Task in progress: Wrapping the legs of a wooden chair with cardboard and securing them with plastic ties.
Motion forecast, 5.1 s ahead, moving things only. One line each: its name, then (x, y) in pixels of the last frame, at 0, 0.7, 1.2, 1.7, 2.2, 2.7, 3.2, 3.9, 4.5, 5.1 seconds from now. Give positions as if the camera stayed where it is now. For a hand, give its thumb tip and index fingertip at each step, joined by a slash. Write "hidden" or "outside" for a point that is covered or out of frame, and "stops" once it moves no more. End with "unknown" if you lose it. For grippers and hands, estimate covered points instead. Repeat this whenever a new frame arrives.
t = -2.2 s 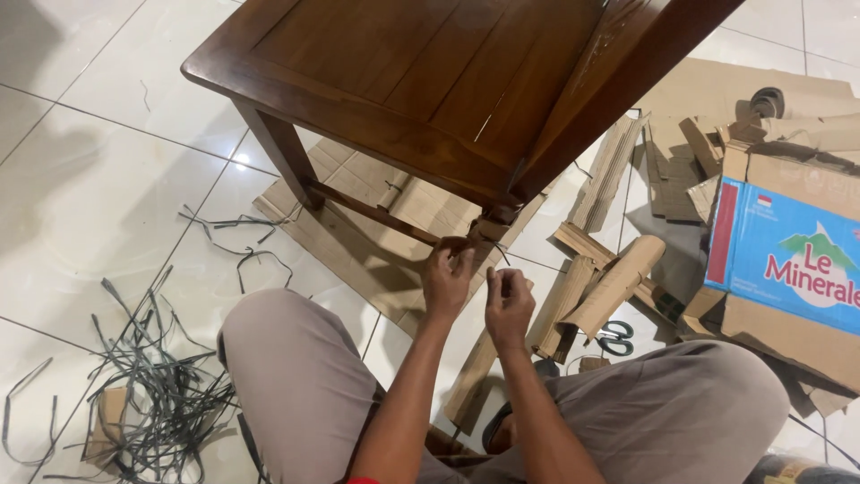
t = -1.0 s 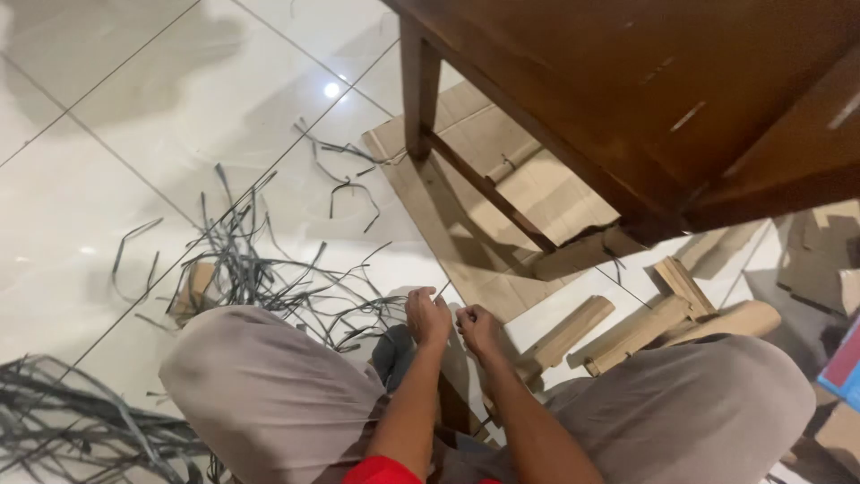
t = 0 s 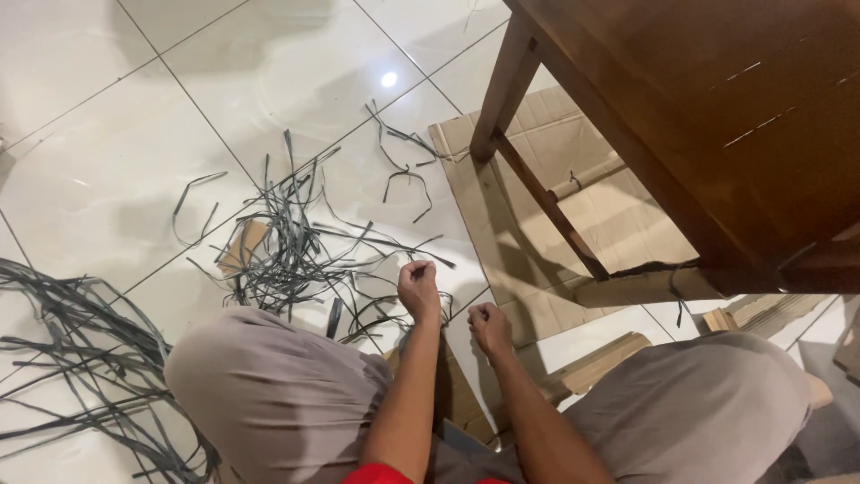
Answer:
black plastic tie: (400, 247) (400, 247) (400, 247) (425, 248) (478, 278) (500, 251) (582, 287) (715, 304) (719, 301) (685, 313)
left hand: (434, 266)/(428, 262) (446, 271)/(432, 255) (434, 266)/(423, 261) (438, 282)/(443, 263) (520, 293)/(527, 286) (469, 215)/(460, 213) (544, 243)/(537, 234) (652, 268)/(650, 267) (648, 277)/(635, 284) (621, 294)/(616, 297)
right hand: (472, 312)/(470, 316) (474, 316)/(474, 320) (484, 315)/(480, 320) (482, 315)/(479, 321) (499, 302)/(504, 299) (519, 287)/(516, 293) (599, 325)/(598, 333) (687, 295)/(682, 289) (679, 292)/(666, 300) (661, 315)/(651, 321)

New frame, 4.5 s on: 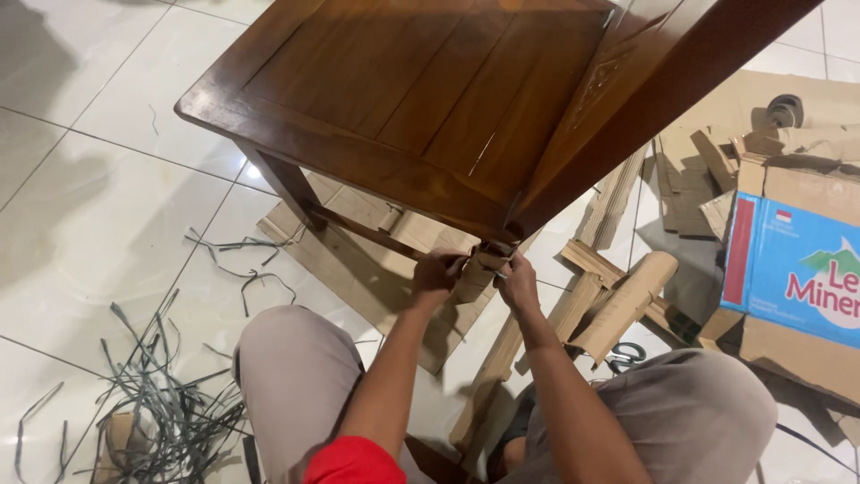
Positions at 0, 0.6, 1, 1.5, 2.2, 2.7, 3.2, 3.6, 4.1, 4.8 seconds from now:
black plastic tie: (484, 266) (469, 287) (462, 303) (457, 311) (455, 314) (461, 313) (458, 313) stops
left hand: (469, 256)/(466, 265) (452, 284)/(452, 288) (456, 303)/(459, 315) (465, 305)/(463, 319) (465, 306)/(466, 313) (467, 312)/(463, 313) (461, 313)/(461, 313) (449, 315)/(451, 311) (452, 317)/(456, 317) (446, 322)/(450, 327)
right hand: (491, 257)/(488, 268) (491, 282)/(489, 290) (475, 301)/(474, 306) (462, 319)/(462, 322) (454, 329)/(447, 334) (465, 318)/(469, 313) (462, 320)/(462, 319) (459, 327)/(456, 332) (453, 333)/(454, 334) (458, 327)/(456, 315)

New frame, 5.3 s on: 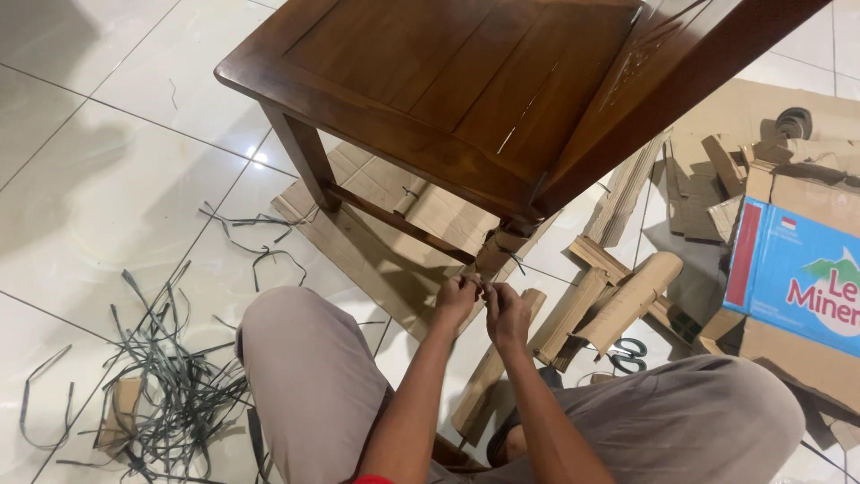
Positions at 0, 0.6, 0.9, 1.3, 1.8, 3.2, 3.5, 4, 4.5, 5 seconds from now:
black plastic tie: (480, 284) (481, 282) (480, 282) (487, 279) (495, 271) (494, 269) (489, 279) (490, 287) stops
left hand: (480, 275)/(478, 289) (479, 280)/(489, 280) (480, 290)/(485, 286) (475, 281)/(472, 292) (470, 266)/(471, 280) (474, 267)/(481, 278) (463, 265)/(471, 276) (489, 303)/(492, 309) (481, 294)/(485, 289) (485, 298)/(489, 295)
right hand: (489, 288)/(486, 290) (486, 287)/(486, 290) (488, 286)/(486, 288) (501, 279)/(502, 281) (528, 265)/(523, 276) (521, 249)/(524, 252) (499, 273)/(501, 280) (489, 288)/(495, 287) (492, 290)/(491, 293) (495, 289)/(493, 286)

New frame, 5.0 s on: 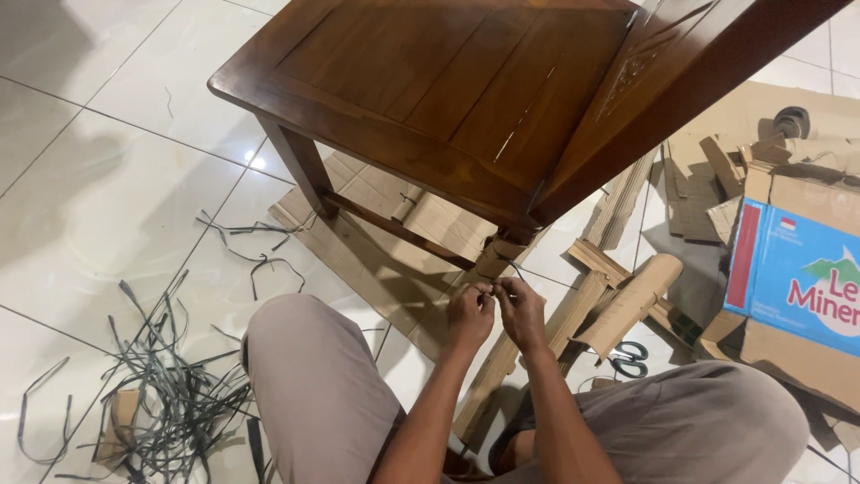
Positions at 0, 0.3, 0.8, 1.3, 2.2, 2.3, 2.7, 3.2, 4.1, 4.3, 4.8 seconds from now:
left hand: (486, 297)/(491, 293) (485, 291)/(486, 290) (486, 284)/(489, 286) (490, 283)/(488, 286) (486, 280)/(483, 286) (485, 280)/(483, 286) (485, 286)/(490, 288) (485, 286)/(486, 285) (481, 279)/(479, 277) (484, 276)/(482, 277) (490, 277)/(482, 284)
right hand: (497, 288)/(494, 285) (494, 289)/(492, 283) (495, 286)/(494, 281) (496, 283)/(501, 282) (491, 290)/(491, 284) (491, 289)/(490, 285) (492, 287)/(493, 286) (496, 284)/(493, 287) (516, 267)/(514, 279) (518, 267)/(518, 275) (518, 267)/(507, 278)

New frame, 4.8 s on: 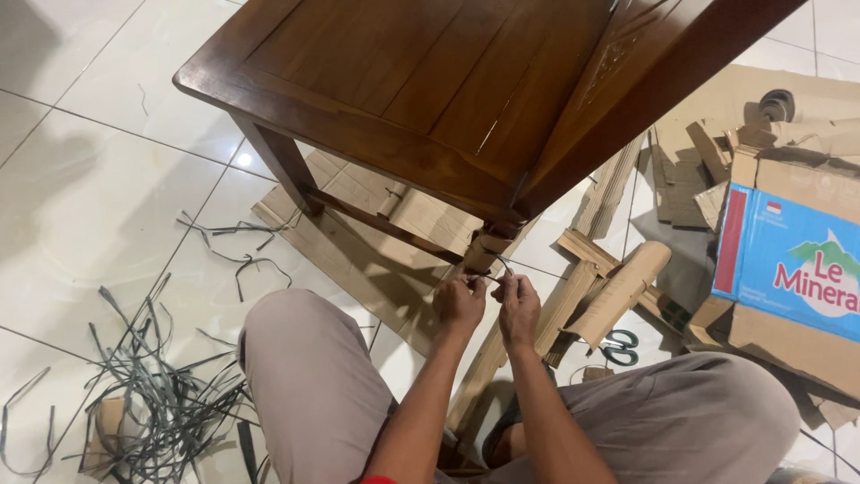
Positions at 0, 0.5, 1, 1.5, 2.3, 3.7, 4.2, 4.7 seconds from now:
black plastic tie: (488, 277) (482, 281) (475, 290) stops
black plastic tie: hidden hidden hidden (334, 335) (289, 345) (308, 326) (345, 301) (429, 295)
left hand: (481, 279)/(473, 287) (478, 287)/(473, 283) (429, 314)/(429, 315) (367, 342)/(360, 337) (311, 349)/(306, 343) (335, 319)/(327, 304) (331, 287)/(319, 282) (387, 268)/(380, 268)
right hand: (509, 270)/(497, 281) (508, 279)/(497, 293) (453, 329)/(453, 339) (409, 340)/(409, 347) (375, 352)/(381, 358) (375, 343)/(377, 347) (371, 307)/(367, 317) (479, 303)/(481, 310)

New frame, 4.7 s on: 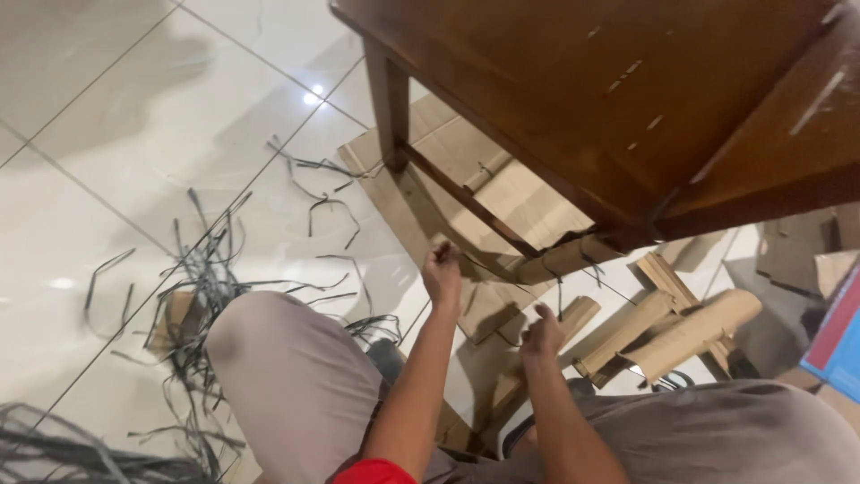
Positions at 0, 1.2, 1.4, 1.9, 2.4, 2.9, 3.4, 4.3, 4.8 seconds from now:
black plastic tie: (494, 285) (541, 282) (539, 291) (541, 297) (543, 299) (539, 312) (537, 334) stops
left hand: (459, 246)/(450, 245) (543, 274)/(542, 267) (525, 295)/(529, 275) (519, 292)/(523, 293) (520, 299)/(517, 301) (520, 300)/(519, 306) (533, 327)/(530, 323) (525, 347)/(536, 346) (528, 329)/(530, 322)
right hand: (541, 306)/(542, 314) (555, 287)/(559, 289) (553, 284)/(559, 286) (560, 288)/(564, 284) (558, 294)/(555, 293) (560, 318)/(554, 318) (547, 340)/(538, 337) (544, 329)/(544, 326) (549, 338)/(543, 330)

